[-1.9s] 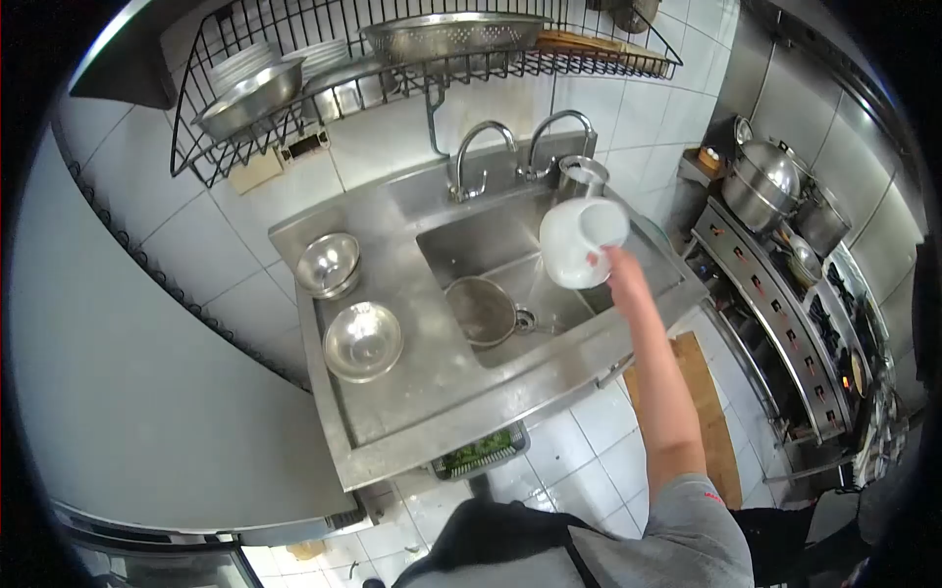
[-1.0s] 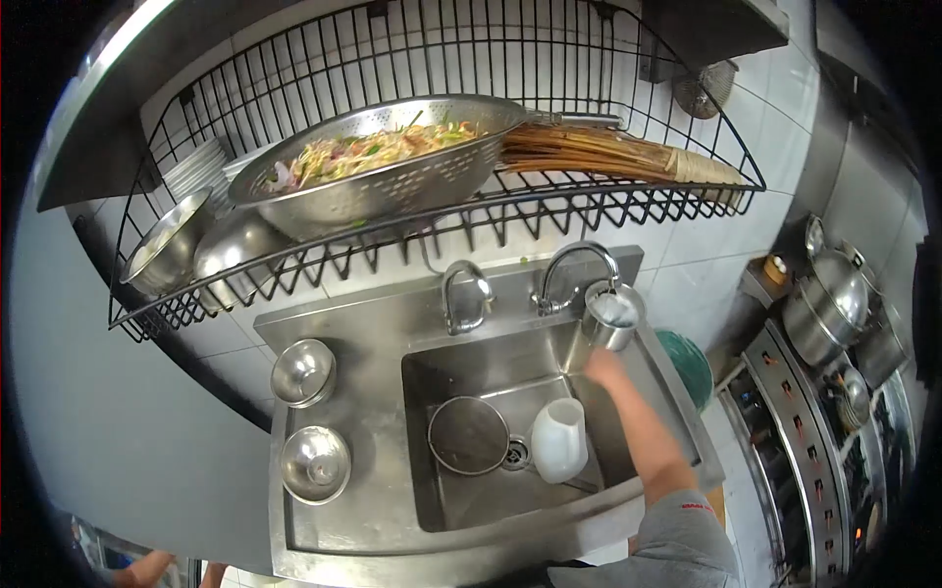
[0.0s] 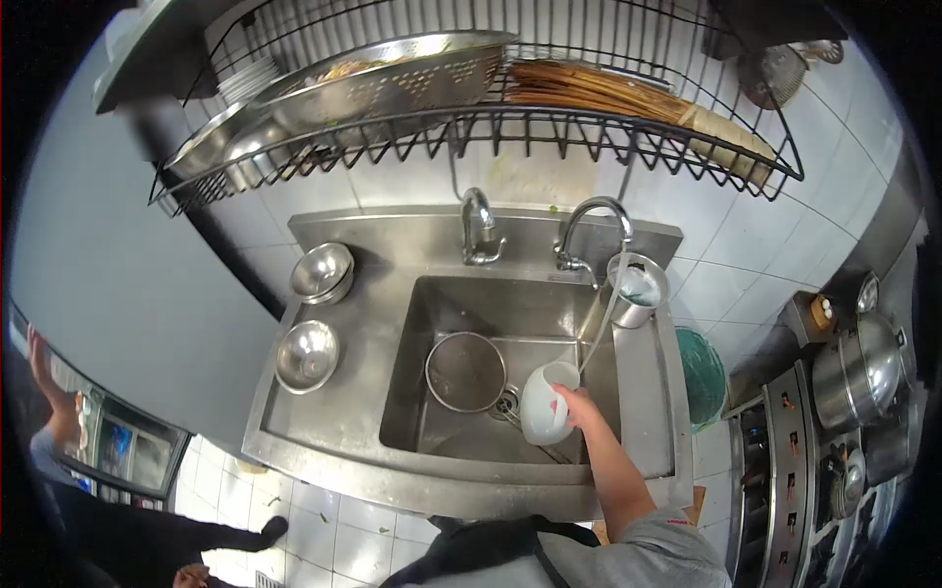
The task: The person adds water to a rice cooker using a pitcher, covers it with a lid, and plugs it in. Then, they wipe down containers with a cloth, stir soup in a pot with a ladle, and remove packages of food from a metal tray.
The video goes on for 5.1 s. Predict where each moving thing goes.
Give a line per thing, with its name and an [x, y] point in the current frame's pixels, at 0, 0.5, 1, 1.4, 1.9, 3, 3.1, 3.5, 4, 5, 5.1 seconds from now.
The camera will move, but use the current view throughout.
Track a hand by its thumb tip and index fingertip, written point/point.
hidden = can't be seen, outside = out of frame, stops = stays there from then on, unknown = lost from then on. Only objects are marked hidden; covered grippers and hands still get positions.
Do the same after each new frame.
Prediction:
translucent white plastic pitcher: [549, 404] [566, 394] [567, 390] [564, 384] stops
left hand: [326, 552]/[320, 548] outside outside outside [388, 585]/[390, 585] outside stops
right hand: [555, 387]/[559, 395] [579, 374]/[575, 373] [575, 372]/[574, 376] [575, 359]/[564, 361] [564, 366]/[553, 368] stops

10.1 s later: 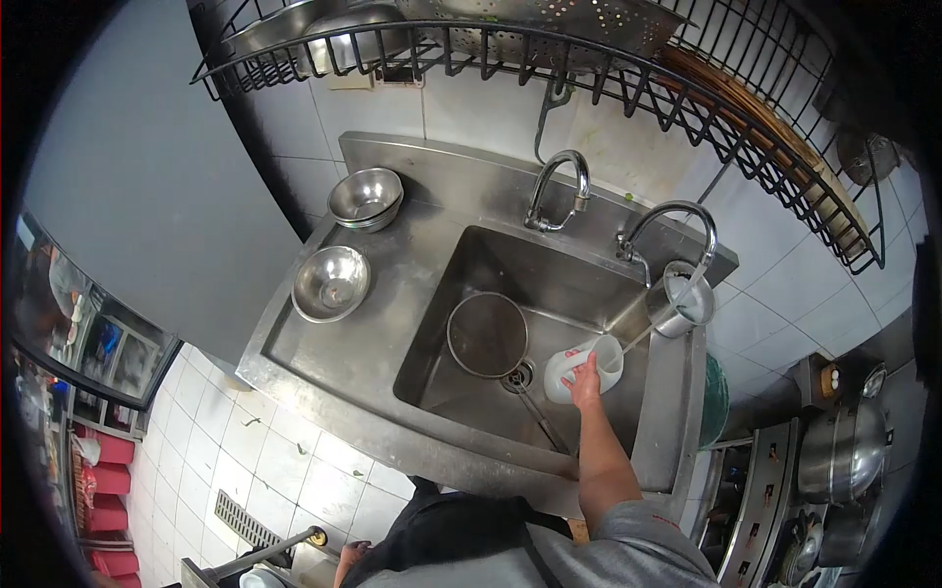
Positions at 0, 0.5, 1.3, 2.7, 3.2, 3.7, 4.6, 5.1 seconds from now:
left hand: [365, 542]/[369, 543] [363, 543]/[367, 543] [365, 543]/[369, 544] [365, 544]/[369, 543] [364, 541]/[369, 542] [364, 541]/[369, 542] [364, 541]/[368, 540] [379, 564]/[382, 566]
right hand: [595, 352]/[573, 351] [595, 352]/[573, 351] [596, 353]/[573, 352] [595, 353]/[573, 352] [595, 353]/[573, 352] [595, 353]/[573, 352] [598, 356]/[580, 353] [632, 329]/[618, 324]

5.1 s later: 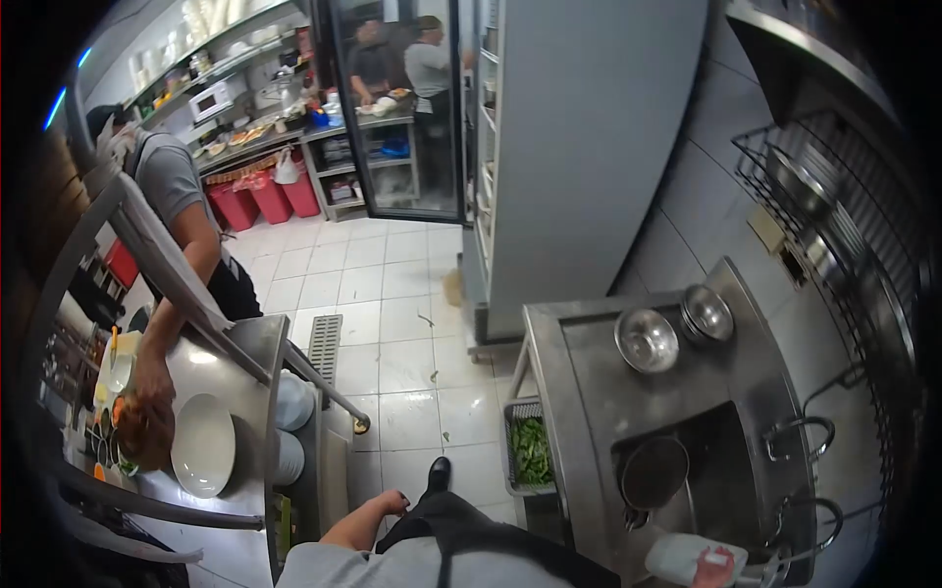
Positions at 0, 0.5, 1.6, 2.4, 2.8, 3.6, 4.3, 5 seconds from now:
translucent white plastic pitcher: [695, 562] hidden [344, 190] [277, 214] [268, 219] [289, 156] [319, 151] [383, 91]
left hand: [408, 505]/[405, 507] [375, 427]/[376, 434] [351, 211]/[352, 210] [275, 212]/[277, 215] [265, 217]/[266, 220] [284, 154]/[282, 160] [319, 146]/[318, 150] [380, 88]/[380, 91]
right hand: [735, 559]/[731, 549] [761, 524]/[759, 512] [343, 190]/[337, 196] [372, 182]/[378, 184] [335, 176]/[338, 179] [358, 185]/[360, 189] [352, 229]/[356, 238] [427, 141]/[430, 147]

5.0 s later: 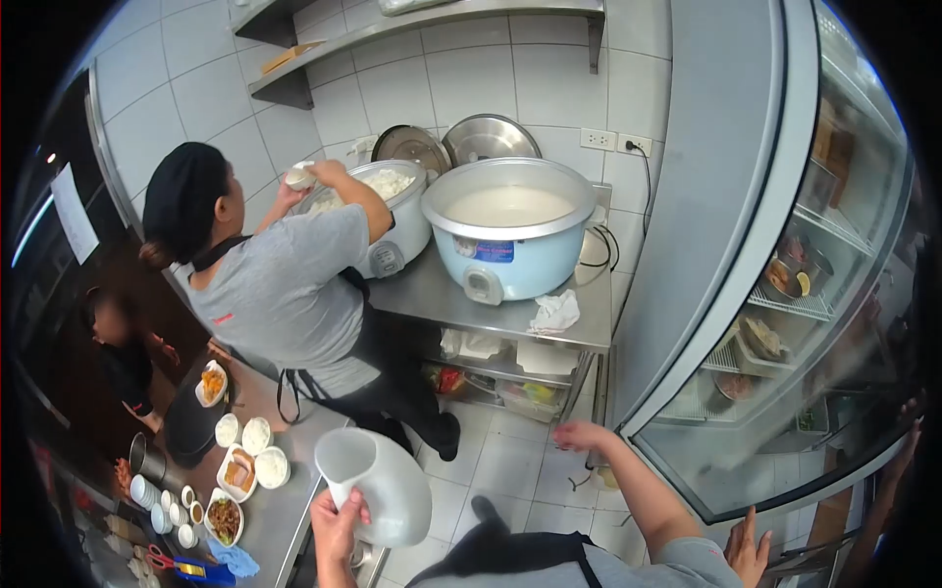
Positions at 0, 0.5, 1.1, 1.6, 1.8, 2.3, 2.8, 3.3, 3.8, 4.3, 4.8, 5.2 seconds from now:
translucent white plastic pitcher: [374, 487] [394, 241] [420, 180] [442, 158] [461, 159] [493, 178] [436, 253] [362, 340] [370, 311] [368, 321] [373, 320] [434, 251]
left hand: [358, 493]/[361, 495] [358, 247]/[371, 251] [394, 172]/[402, 190] [426, 148]/[427, 165] [446, 149]/[447, 166] [474, 156]/[471, 173] [395, 168]/[391, 174] [318, 202]/[317, 202] [368, 168]/[367, 167] [360, 171]/[362, 168] [311, 150]/[310, 147] [357, 131]/[356, 127]
right hand: [555, 439]/[553, 438] [491, 220]/[481, 228] [453, 183]/[458, 180] [493, 190]/[488, 199] [502, 191]/[498, 189] [507, 188]/[502, 187] [504, 193]/[499, 194] [507, 200]/[504, 203] [502, 196]/[498, 198] [508, 195]/[504, 199] stops

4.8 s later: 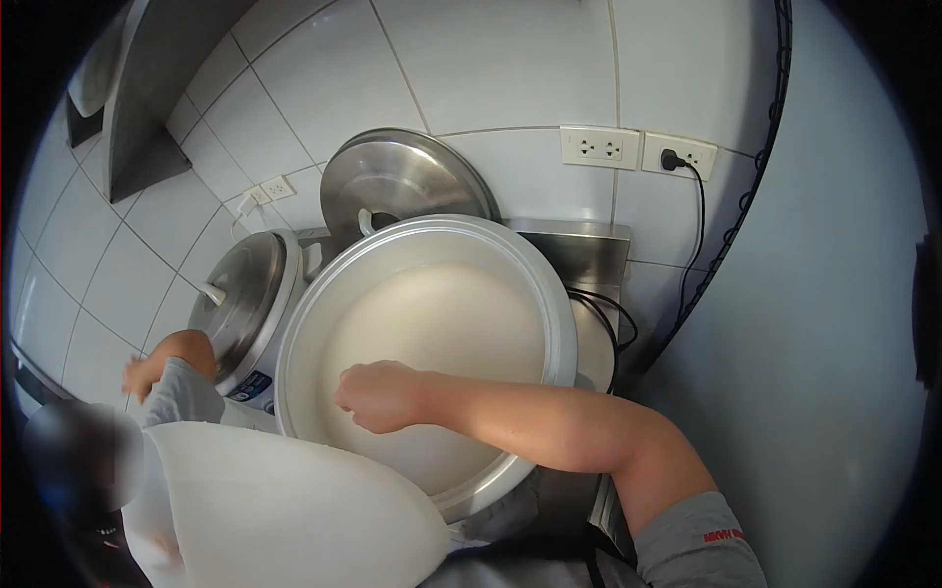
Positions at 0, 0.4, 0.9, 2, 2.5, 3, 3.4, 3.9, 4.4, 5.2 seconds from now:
translucent white plastic pitcher: [280, 512] [280, 516] [271, 514] [207, 495] [164, 487] [163, 435] [175, 426] [198, 432] [231, 455] [276, 436]
left hand: [139, 317]/[141, 307] [113, 389]/[114, 369] [129, 487]/[131, 445] [146, 545]/[166, 505] [112, 506]/[142, 504] [142, 433]/[157, 440] [161, 426]/[175, 426] [196, 423]/[209, 423] [222, 394]/[221, 415] [247, 387]/[243, 414]
right hand: [370, 407]/[369, 410] [373, 402]/[371, 407] [374, 400]/[373, 405] [371, 404]/[368, 399] [382, 395]/[383, 388] [342, 354]/[349, 325] [356, 380]/[365, 351] [372, 411]/[370, 402] [375, 393]/[366, 379] [397, 373]/[406, 368]

